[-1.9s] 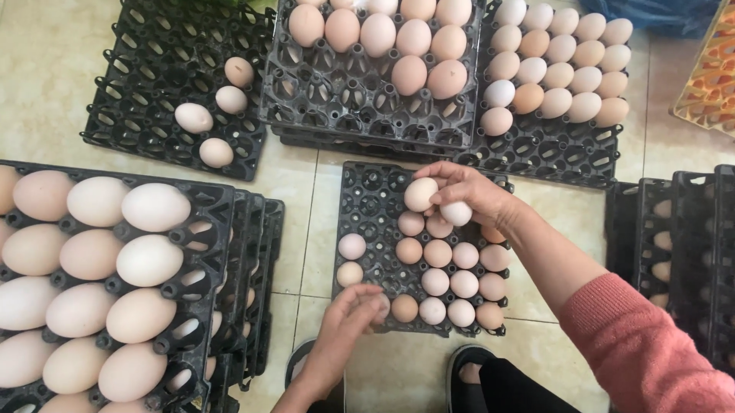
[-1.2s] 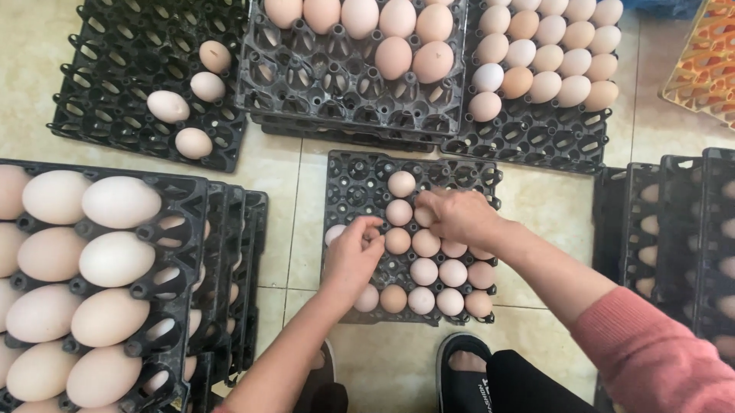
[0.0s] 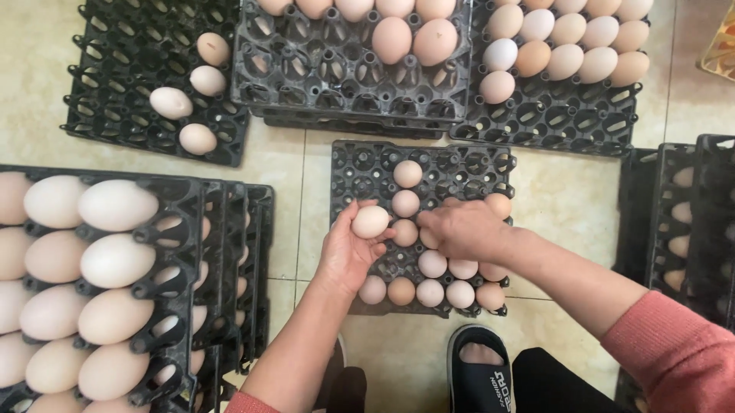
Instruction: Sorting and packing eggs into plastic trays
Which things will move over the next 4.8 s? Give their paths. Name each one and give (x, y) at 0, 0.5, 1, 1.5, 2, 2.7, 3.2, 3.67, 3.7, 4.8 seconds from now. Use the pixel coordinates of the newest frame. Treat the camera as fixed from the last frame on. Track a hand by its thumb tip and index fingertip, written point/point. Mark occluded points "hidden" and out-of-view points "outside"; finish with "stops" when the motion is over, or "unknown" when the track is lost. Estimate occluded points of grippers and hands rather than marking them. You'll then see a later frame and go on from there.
white egg: (492, 236) (492, 246) (500, 262) hidden hidden outside stops
pale peach egg: (370, 221) (363, 241) (367, 322) outside outside stops
tan egg: (430, 236) (449, 230) (450, 235) outside outside stops
beige egg: hidden hidden hidden (290, 354) (290, 354) (290, 354) (341, 297) (343, 296) (342, 297) outside
left hand: (357, 202)/(372, 204) (350, 222)/(366, 220) (351, 334)/(364, 293) outside outside outside (335, 299)/(331, 282) (353, 304)/(338, 282) (352, 305)/(336, 281) outside
right hand: (444, 249)/(426, 223) (472, 244)/(444, 209) (466, 246)/(435, 208) outside outside (284, 258)/(284, 254) (484, 321)/(483, 309) (437, 294)/(432, 286) (426, 289)/(422, 278) (447, 295)/(440, 277)

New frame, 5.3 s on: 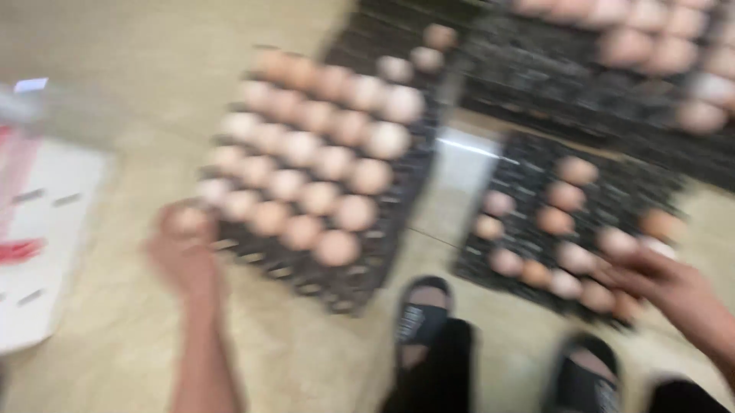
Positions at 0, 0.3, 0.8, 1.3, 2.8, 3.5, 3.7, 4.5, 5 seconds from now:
pink egg: (505, 262) (505, 262) (505, 262) (522, 265) (497, 300) (216, 246) (233, 241) (265, 258) hidden
beige egg: (187, 220) hidden hidden hidden (215, 230) stops
pale egg: (618, 272) (618, 272) (616, 274) (647, 285) (594, 279) (270, 264) (265, 252) hidden hidden
off-white egg: (657, 249) (657, 249) (657, 249) (657, 249) (657, 249) (657, 249) (657, 249) (657, 249) (664, 266)
right hand: (641, 276)/(633, 258) (689, 272)/(689, 254) (629, 289)/(629, 268) (658, 299)/(656, 272) (615, 286)/(576, 251) (269, 287)/(244, 252) (270, 267)/(255, 238) (701, 330)/(702, 312) (690, 278)/(706, 269)

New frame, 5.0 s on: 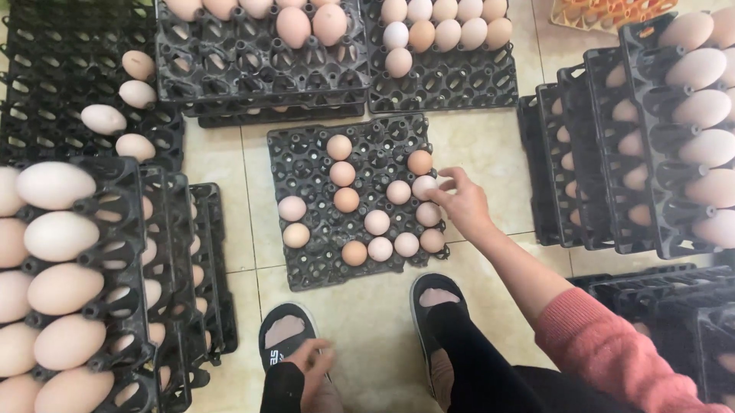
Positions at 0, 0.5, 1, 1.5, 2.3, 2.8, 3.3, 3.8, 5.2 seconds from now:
off-white egg: (424, 187) (450, 189) (475, 193) (440, 211) (346, 259) (229, 341) outside stops
pinkish egg: (428, 213) (428, 213) (428, 213) (429, 213) (298, 253) outside outside stops
pale pink egg: (377, 221) (377, 221) (377, 221) (377, 221) (377, 221) (377, 221) (377, 221) (377, 221) (412, 206)
left hand: (329, 355)/(327, 346) (327, 339)/(326, 338) (328, 338)/(326, 334) (329, 339)/(331, 336) (337, 329)/(332, 335) (319, 340)/(323, 337) (332, 339)/(331, 336) (328, 333)/(330, 334) (314, 292)/(314, 294)
right hand: (429, 192)/(439, 178) (466, 180)/(448, 166) (484, 176)/(474, 177) (446, 222)/(429, 210) (292, 296)/(258, 254) outside (203, 242)/(199, 235) (430, 186)/(421, 177) (419, 196)/(397, 193)

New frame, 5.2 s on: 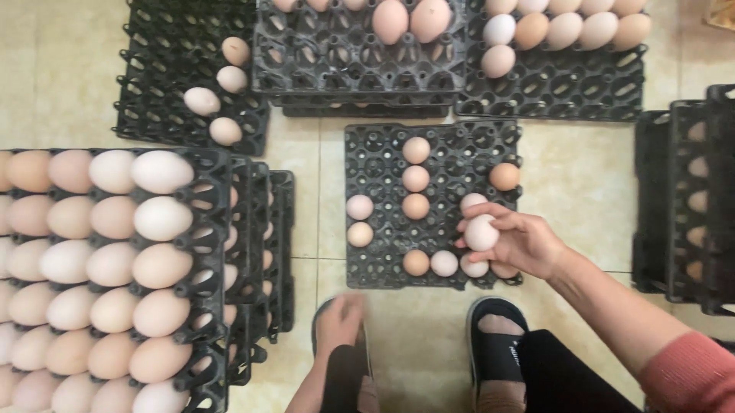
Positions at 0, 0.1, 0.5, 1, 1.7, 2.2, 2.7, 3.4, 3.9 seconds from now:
cream egg: (416, 150) (416, 150) (416, 150) (412, 151) (432, 145) (416, 148) stops
pale pink egg: (481, 232) (485, 237) (503, 236) (485, 207) (458, 165) (493, 153) (496, 176) (501, 206) (470, 167)
lilac-pink egg: (359, 206) (359, 206) (360, 204) (345, 199) (360, 200) stops
peach-pink egg: (416, 178) (416, 178) (416, 178) (416, 178) (416, 178) (416, 178) (412, 175) (386, 188) (373, 200)
light pink egg: (472, 203) (472, 203) (472, 203) (472, 203) (472, 203) (472, 203) (472, 203) (470, 187) (443, 148)
left hand: (362, 300)/(362, 301) (348, 264)/(343, 256) (370, 208)/(354, 195) (328, 194)/(343, 181) (370, 208)/(358, 185) (407, 192)/(403, 171) (420, 186)/(397, 158) (370, 182)/(385, 164) (355, 188)/(375, 174)
right hand: (493, 223)/(466, 214) (496, 227)/(470, 214) (505, 209)/(483, 219) (419, 155)/(402, 137) (430, 156)/(421, 130) (478, 128)/(476, 135) (499, 210)/(492, 187) (477, 190)/(468, 172) (452, 145)/(460, 124)

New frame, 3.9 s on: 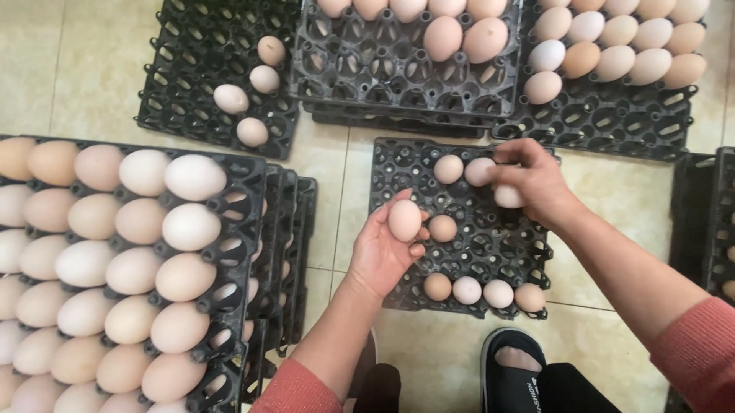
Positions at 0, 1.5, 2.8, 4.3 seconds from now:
pale pink egg: (509, 195) (573, 319) (447, 298) (544, 333)
peach-pink egg: (404, 220) (373, 269) (376, 354) (368, 314)
light brown egg: (529, 298) (534, 291) hidden (473, 264)
left hand: (387, 206)/(409, 193) (342, 257)/(374, 241) (366, 353)/(376, 333) (346, 311)/(365, 284)
right hand: (490, 170)/(500, 148) (541, 302)/(532, 277) (458, 315)/(431, 269) (573, 321)/(536, 300)

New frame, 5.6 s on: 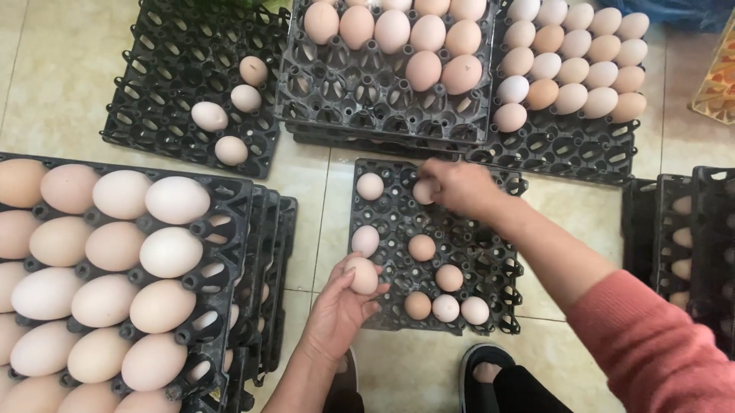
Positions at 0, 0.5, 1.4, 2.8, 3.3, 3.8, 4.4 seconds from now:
cream egg: (425, 190) (455, 203) hidden hidden hidden hidden hidden
lilac-pink egg: (365, 240) (365, 240) (365, 240) hidden hidden hidden outside
peach-pink egg: (361, 275) (367, 269) (344, 265) (542, 315) hidden outside outside
light pink egg: hidden hidden (455, 190) (664, 346) hidden hidden outside
left hand: (353, 271)/(360, 254) (347, 255)/(369, 246) (332, 248)/(343, 242) unknown
right hand: (436, 193)/(426, 175) (464, 199)/(449, 186) (460, 195)/(458, 173) (574, 363)/(561, 310) unknown

